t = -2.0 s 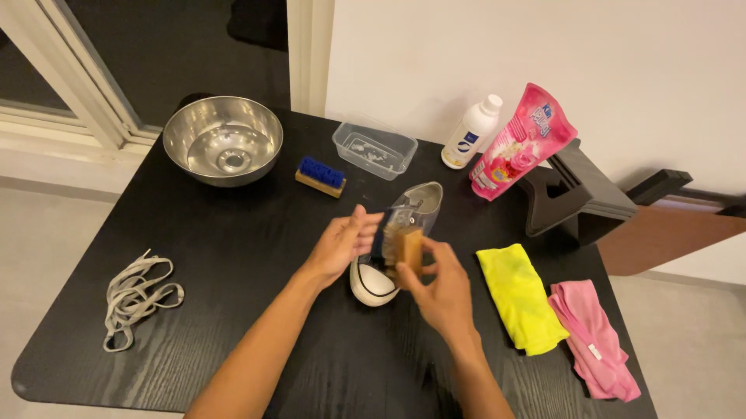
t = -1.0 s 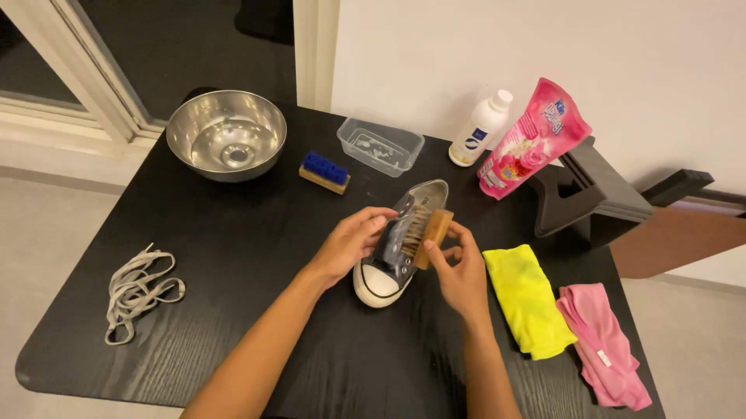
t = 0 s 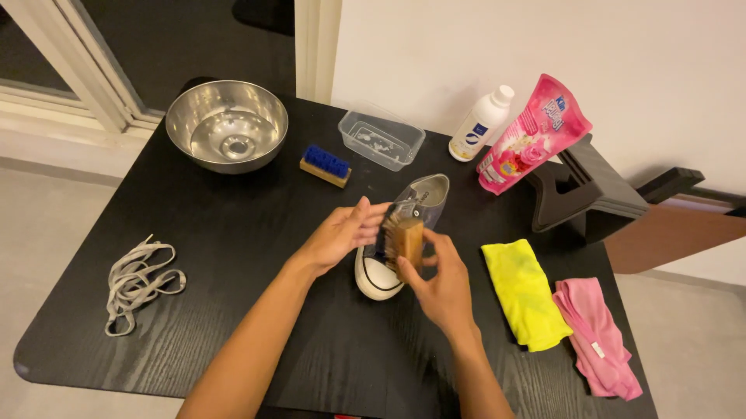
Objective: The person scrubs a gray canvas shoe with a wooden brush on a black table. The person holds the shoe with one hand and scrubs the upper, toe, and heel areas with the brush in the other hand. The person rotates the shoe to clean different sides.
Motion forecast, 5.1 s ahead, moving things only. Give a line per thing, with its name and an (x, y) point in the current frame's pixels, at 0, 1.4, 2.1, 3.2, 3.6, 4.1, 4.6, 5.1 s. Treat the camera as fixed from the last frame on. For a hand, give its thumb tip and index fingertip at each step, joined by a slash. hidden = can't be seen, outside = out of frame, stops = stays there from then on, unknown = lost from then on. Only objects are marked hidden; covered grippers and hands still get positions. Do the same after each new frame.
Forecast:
wooden brush with brown bristles: (407, 246) (419, 214) (416, 209) (426, 208) (415, 227) (399, 267) (420, 220) (401, 257)
left hand: (368, 197)/(389, 202) (363, 199)/(388, 209) (353, 195)/(389, 208) (345, 191)/(389, 209) stops
right hand: (397, 260)/(419, 230) (425, 238)/(427, 208) (428, 230)/(425, 204) (434, 232)/(435, 200) (422, 247)/(421, 229) (416, 283)/(403, 261) (429, 240)/(425, 212) (417, 274)/(405, 250)

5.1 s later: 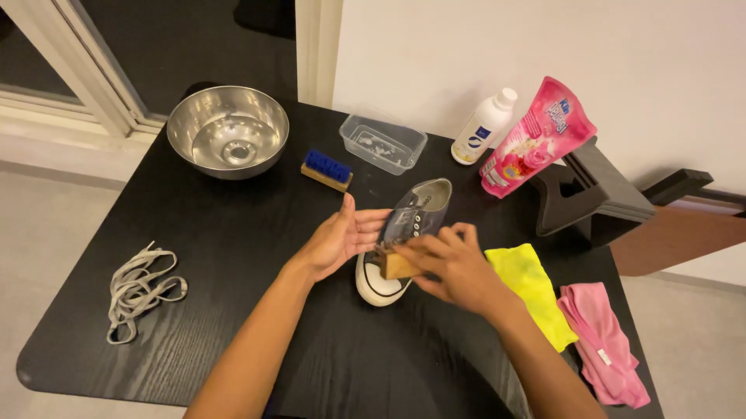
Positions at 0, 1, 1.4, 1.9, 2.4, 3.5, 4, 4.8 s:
wooden brush with brown bristles: (400, 263) (406, 245) (438, 239) (421, 254) (431, 233) (446, 229) (446, 230) (412, 251)
left hand: (344, 193)/(388, 211) (349, 195)/(389, 210) (379, 209)/(405, 219) (382, 216)/(403, 214) (378, 212)/(401, 214) (385, 215)/(410, 218) (387, 221)/(411, 221) (381, 214)/(388, 216)
right hand: (415, 280)/(404, 256) (418, 266)/(415, 248) (436, 259)/(445, 225) (432, 266)/(423, 239) (442, 249)/(442, 227) (452, 242)/(452, 214) (454, 241)/(448, 215) (426, 265)/(417, 239)

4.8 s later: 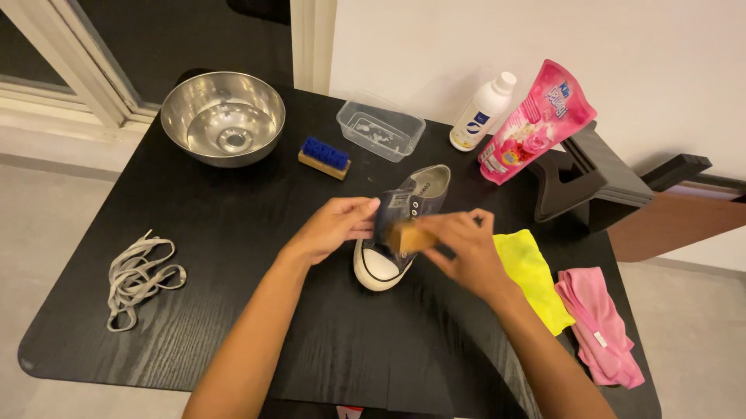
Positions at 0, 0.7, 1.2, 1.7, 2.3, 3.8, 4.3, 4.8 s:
wooden brush with brown bristles: (411, 237) (415, 222) (399, 237) (403, 250) (413, 231) (441, 211) (427, 246) (423, 255)
left hand: (380, 201)/(388, 203) (380, 212)/(383, 212) (380, 216)/(383, 217) (380, 219)/(383, 218) (382, 222)/(384, 223) (377, 225)/(381, 222) stops
right hand: (426, 251)/(417, 226) (428, 240)/(428, 214) (417, 251)/(414, 233) (420, 265)/(411, 243) (423, 249)/(421, 222) (447, 229)/(447, 201) (438, 259)/(429, 235) (436, 268)/(427, 246)

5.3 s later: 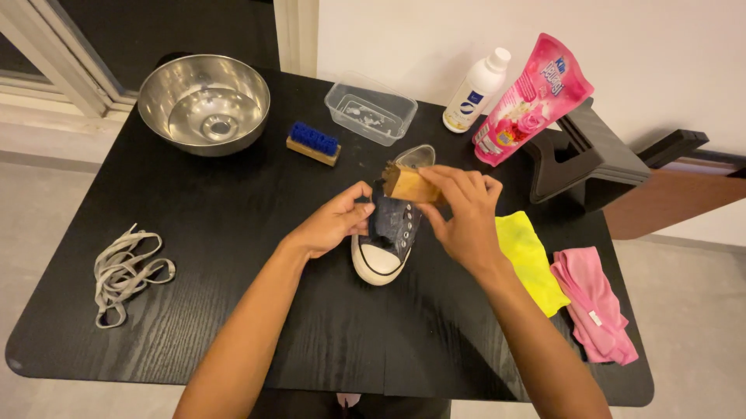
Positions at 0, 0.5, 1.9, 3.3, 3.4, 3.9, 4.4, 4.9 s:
wooden brush with brown bristles: (410, 185) (410, 177) (421, 183) (434, 197) (415, 218) (425, 189) (418, 191) (400, 200)
right hand: (421, 208)/(422, 176) (420, 200)/(421, 165) (425, 208)/(434, 177) (431, 220)/(445, 189) (413, 242)/(419, 205) (422, 209)/(438, 179) (417, 213)/(431, 181) (403, 225)/(408, 189)

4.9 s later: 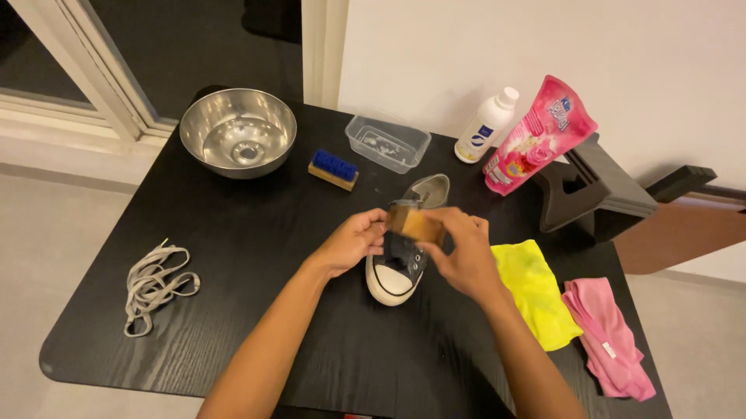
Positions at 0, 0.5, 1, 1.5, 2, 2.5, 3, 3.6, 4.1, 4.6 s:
wooden brush with brown bristles: (415, 225) (435, 202) (409, 259) (430, 255) (404, 260) (419, 249) (467, 227) (468, 229) (440, 238) (443, 248)
left hand: (384, 227)/(393, 227) (387, 226)/(396, 226) (381, 226)/(389, 225) (384, 222)/(393, 221) (360, 241)/(363, 209) (385, 292)/(351, 241) (403, 286)/(390, 225) (411, 270)/(388, 223) (387, 234)/(387, 221) (385, 234)/(382, 220)
right hand: (417, 248)/(423, 215) (433, 224)/(446, 196) (424, 276)/(415, 250) (444, 272)/(440, 250) (407, 283)/(407, 252) (426, 270)/(428, 249) (461, 243)/(478, 218) (462, 242)/(479, 217) (448, 238)/(441, 222) (450, 249)/(440, 235)

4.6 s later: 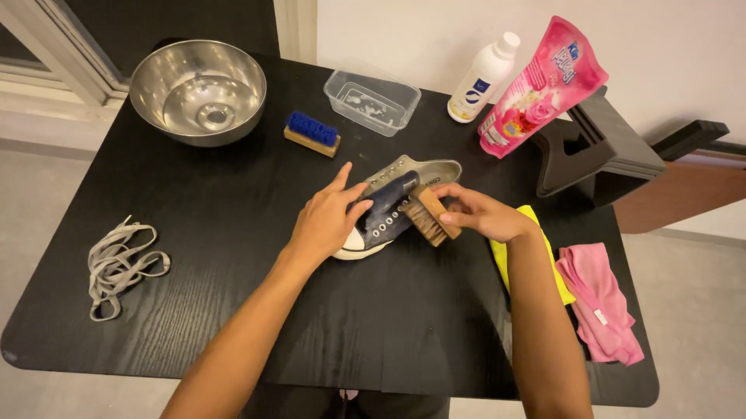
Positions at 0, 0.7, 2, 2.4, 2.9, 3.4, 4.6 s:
gray canvas shoe with white toe cap: (394, 206) (395, 210) (388, 206) (387, 206) (385, 209) (376, 197) (393, 216)
wooden brush with brown bristles: (431, 215) (451, 226) (386, 233) (393, 226) (375, 235) (402, 215) (482, 193)
left hand: (368, 204)/(365, 188) (360, 212)/(365, 193) (363, 272)/(331, 198) (363, 263)/(334, 201) (358, 266)/(335, 202) (341, 249)/(321, 197) (339, 260)/(346, 204)
right hand: (439, 216)/(428, 202) (464, 235)/(448, 210) (383, 256)/(389, 221) (390, 246)/(404, 218) (371, 258)/(382, 227) (398, 236)/(416, 208) (489, 203)/(489, 177)

